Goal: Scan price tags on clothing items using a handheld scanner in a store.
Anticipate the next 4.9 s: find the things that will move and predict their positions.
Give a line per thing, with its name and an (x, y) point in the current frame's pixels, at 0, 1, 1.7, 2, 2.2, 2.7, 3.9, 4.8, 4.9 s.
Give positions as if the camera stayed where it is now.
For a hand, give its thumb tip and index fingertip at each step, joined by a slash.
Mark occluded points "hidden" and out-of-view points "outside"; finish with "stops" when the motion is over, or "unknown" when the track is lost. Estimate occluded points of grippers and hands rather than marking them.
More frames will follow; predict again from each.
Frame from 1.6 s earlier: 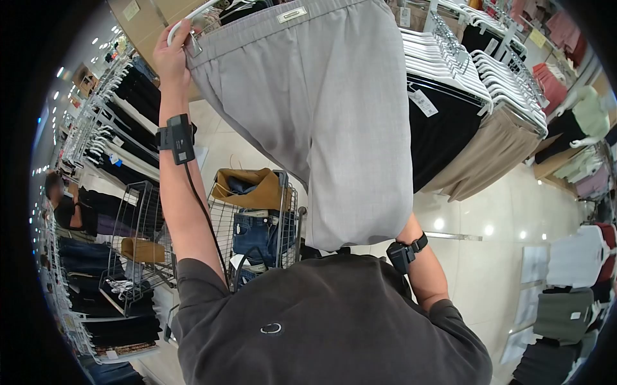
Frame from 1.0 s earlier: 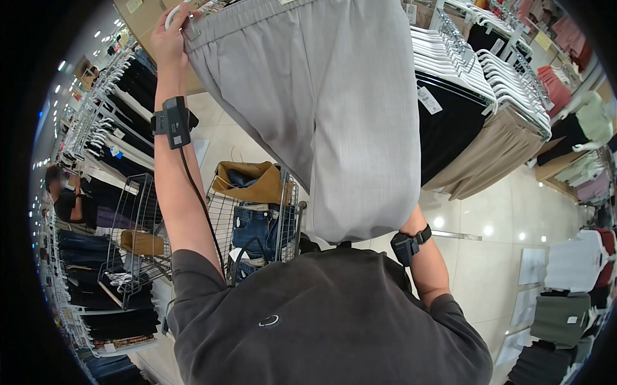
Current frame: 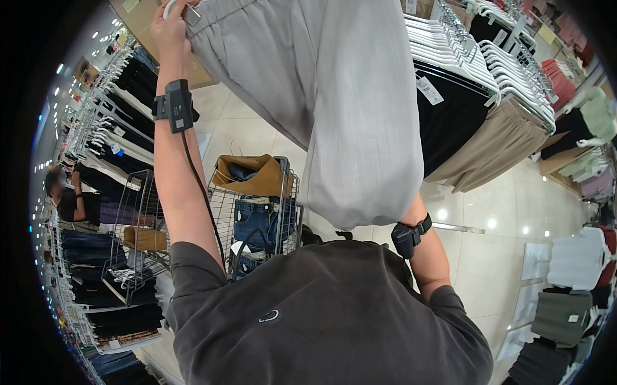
left hand: (181, 0)/outside outside outside outside outside outside outside outside outside

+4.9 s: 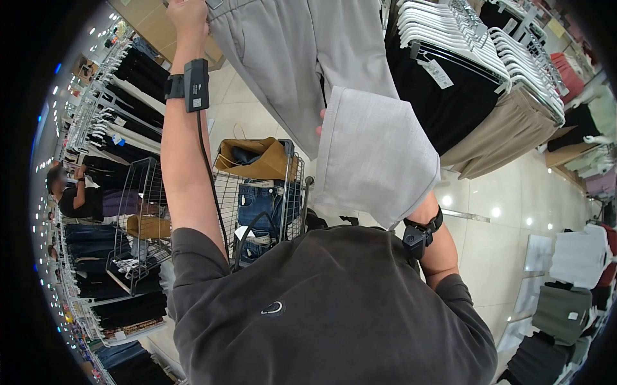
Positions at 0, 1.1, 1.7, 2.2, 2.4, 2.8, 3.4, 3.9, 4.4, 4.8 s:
gray trousers on a white clip hanger: (326, 77) (326, 74) (368, 113) (366, 130) (389, 107) (410, 103) (409, 109) (417, 106) (426, 99) (435, 92)
left hand: outside outside (307, 34)/(306, 22) (262, 42)/(319, 21) (316, 76)/(353, 74) (354, 138)/(384, 140) (336, 129)/(375, 134) (331, 124)/(368, 130) (351, 130)/(364, 130) (342, 118)/(363, 125)

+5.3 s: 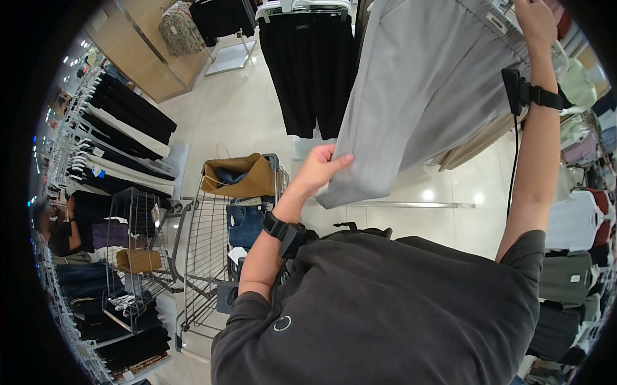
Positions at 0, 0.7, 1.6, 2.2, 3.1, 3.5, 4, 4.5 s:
gray trousers on a white clip hanger: (424, 87) (417, 93) (417, 90) (432, 85) (437, 75) (490, 118) (416, 164) (380, 159)
left hand: (351, 155)/(357, 152) (351, 160)/(353, 152) (336, 159)/(340, 159) (340, 183)/(342, 165) (331, 209)/(326, 203) (340, 162)/(340, 151) (314, 61)/(337, 70) (254, 56)/(286, 61)

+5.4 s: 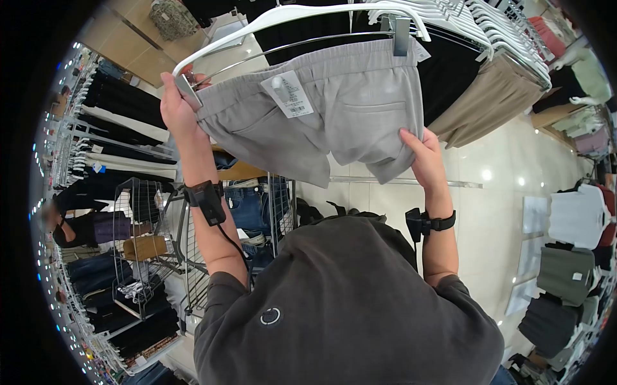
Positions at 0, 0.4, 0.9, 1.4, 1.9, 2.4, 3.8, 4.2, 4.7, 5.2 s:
gray trousers on a white clip hanger: (323, 116) (317, 131) (327, 140) (339, 135) (321, 147) (324, 141) (330, 108) (325, 93) (324, 94) (318, 96)
left hand: (164, 77)/(190, 66) (163, 81)/(193, 70) (168, 81)/(200, 70) (169, 55)/(201, 43) (185, 51)/(215, 46) (184, 49)/(212, 46) (169, 23)/(192, 17) (151, 15)/(174, 10) (155, 23)/(175, 21) (160, 27)/(181, 22)
right hand: (404, 129)/(394, 127) (408, 128)/(400, 125) (435, 134)/(415, 129) unknown

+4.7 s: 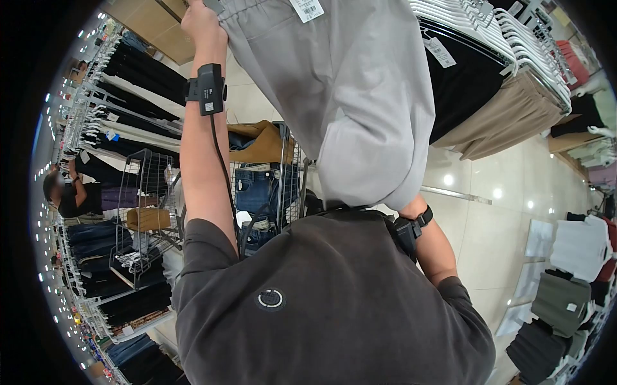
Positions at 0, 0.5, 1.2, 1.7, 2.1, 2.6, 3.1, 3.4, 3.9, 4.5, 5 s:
gray trousers on a white clip hanger: (347, 87) (341, 87) (338, 90) (340, 92) (344, 88) (336, 72) (369, 110) (346, 122) (348, 153) (310, 172) (298, 209)
black handheld barcode scanner: hidden hidden hidden hidden hidden hidden hidden hidden hidden (229, 261) (219, 270)
left hand: outside (191, 1)/outside (198, 0)/outside (199, 4)/(223, 2) (191, 4)/(213, 2) outside outside/(307, 6) (264, 40)/(298, 43) (207, 237)/(204, 235) (246, 258)/(228, 268) (225, 266)/(216, 272)

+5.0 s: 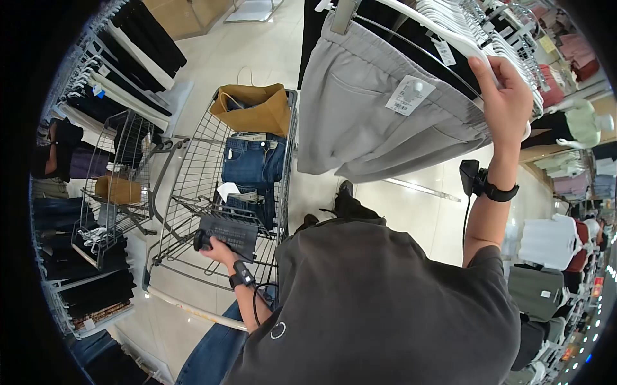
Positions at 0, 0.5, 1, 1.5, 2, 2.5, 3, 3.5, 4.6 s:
gray trousers on a white clip hanger: (381, 116) (375, 125) (386, 108) (391, 107) (393, 106) (373, 131) (392, 150) (421, 172) (476, 205)
black handheld barcode scanner: (203, 241) (287, 169) (381, 148) (381, 146) (385, 144) (250, 166) (196, 242) (215, 227) hidden
left hand: (211, 236)/(199, 244) (298, 205)/(269, 164) (381, 182)/(359, 127) (385, 178)/(363, 125) (388, 175)/(364, 124) (269, 186)/(228, 164) (201, 238)/(184, 249) (227, 228)/(204, 227) (443, 187)/(452, 170)
right hand: (472, 58)/(480, 62) (461, 46)/(476, 54) (471, 52)/(484, 60) (470, 45)/(483, 57) (474, 46)/(484, 57) (458, 75)/(466, 78) (450, 123)/(457, 128) (473, 160)/(478, 165) (480, 211)/(485, 211)

